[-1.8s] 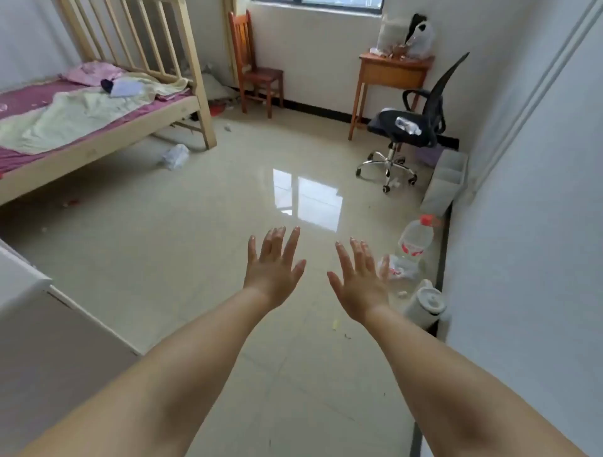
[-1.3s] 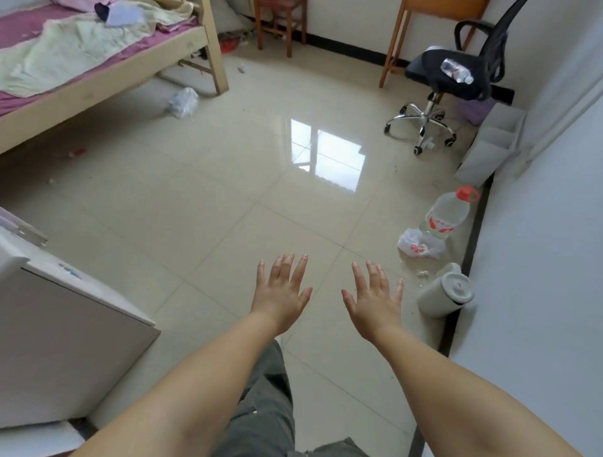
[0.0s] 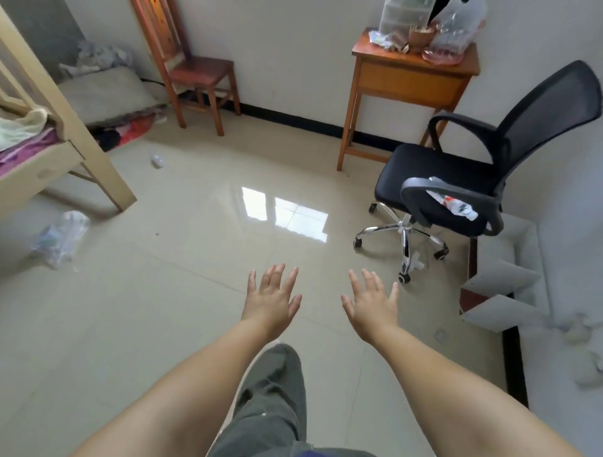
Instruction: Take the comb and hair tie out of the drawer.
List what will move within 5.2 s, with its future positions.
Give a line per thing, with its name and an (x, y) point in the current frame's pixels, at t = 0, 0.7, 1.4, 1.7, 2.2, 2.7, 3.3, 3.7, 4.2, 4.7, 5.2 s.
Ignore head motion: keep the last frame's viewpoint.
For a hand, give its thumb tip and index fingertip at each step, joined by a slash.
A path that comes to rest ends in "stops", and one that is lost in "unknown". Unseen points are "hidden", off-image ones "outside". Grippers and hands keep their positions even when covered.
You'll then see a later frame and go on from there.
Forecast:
teal wide-tooth comb: hidden hidden hidden hidden hidden outside (403, 7) (406, 7) (410, 1) outside outside
thin teal tail comb: hidden hidden hidden hidden hidden outside (406, 5) (408, 2) outside outside outside
beige scrunchie hair tie: hidden hidden hidden hidden hidden (392, 3) (393, 14) (393, 16) (394, 19) outside (324, 5)
left hand: (297, 291)/(292, 262) (334, 107)/(332, 95) (364, 18)/(366, 10) outside outside outside (393, 6)/(395, 6) (391, 9)/(392, 10) (393, 13)/(395, 12) outside (322, 7)/(323, 1)
right hand: (345, 292)/(353, 268) (366, 116)/(373, 108) (387, 30)/(394, 30) (404, 9)/(404, 9) (403, 7)/(404, 1) (402, 17)/(401, 11) (408, 14)/(414, 9) (410, 13)/(414, 13) (414, 8)/(413, 9) (413, 2)/(410, 5) (348, 3)/(348, 3)

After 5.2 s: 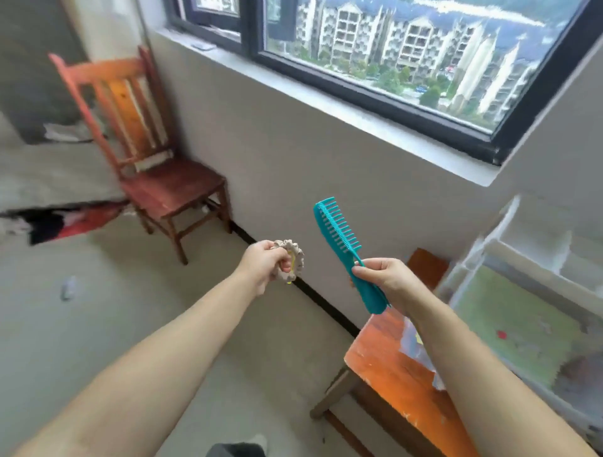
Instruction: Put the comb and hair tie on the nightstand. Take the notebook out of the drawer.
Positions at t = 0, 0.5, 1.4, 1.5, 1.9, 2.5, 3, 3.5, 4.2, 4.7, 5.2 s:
teal wide-tooth comb: (347, 256) outside hidden hidden hidden hidden hidden hidden hidden hidden hidden
thin teal tail comb: (351, 249) outside hidden hidden hidden hidden hidden hidden hidden hidden hidden
beige scrunchie hair tie: (288, 261) outside hidden hidden hidden hidden hidden hidden hidden hidden hidden
left hand: (285, 259)/(287, 252) outside unknown
right hand: (352, 273)/(349, 278) outside unknown

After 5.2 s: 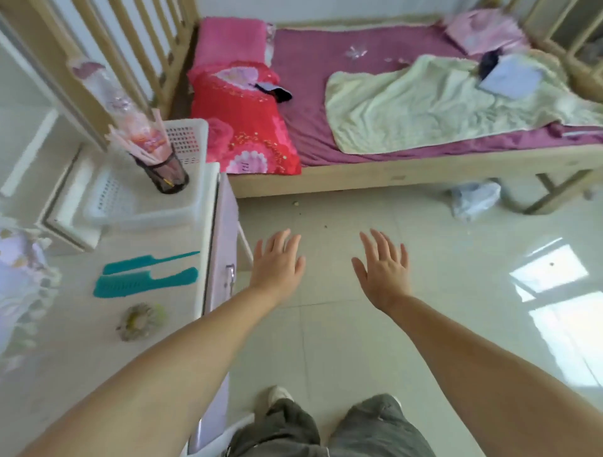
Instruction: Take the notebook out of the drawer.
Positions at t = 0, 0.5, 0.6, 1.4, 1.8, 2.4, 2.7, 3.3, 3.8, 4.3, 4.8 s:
left hand: (300, 255)/(295, 233) outside outside outside outside outside outside outside outside outside outside
right hand: (356, 259)/(363, 235) outside outside outside outside unknown

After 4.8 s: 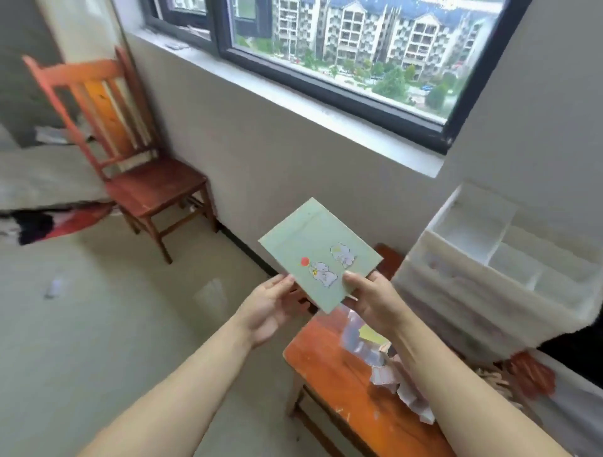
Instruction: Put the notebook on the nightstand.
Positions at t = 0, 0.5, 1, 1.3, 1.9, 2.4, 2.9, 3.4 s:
pale green cartoon notebook: (319, 254) outside outside hidden hidden hidden hidden hidden
left hand: (299, 280)/(309, 274) outside unknown
right hand: (342, 277)/(334, 264) outside outside unknown

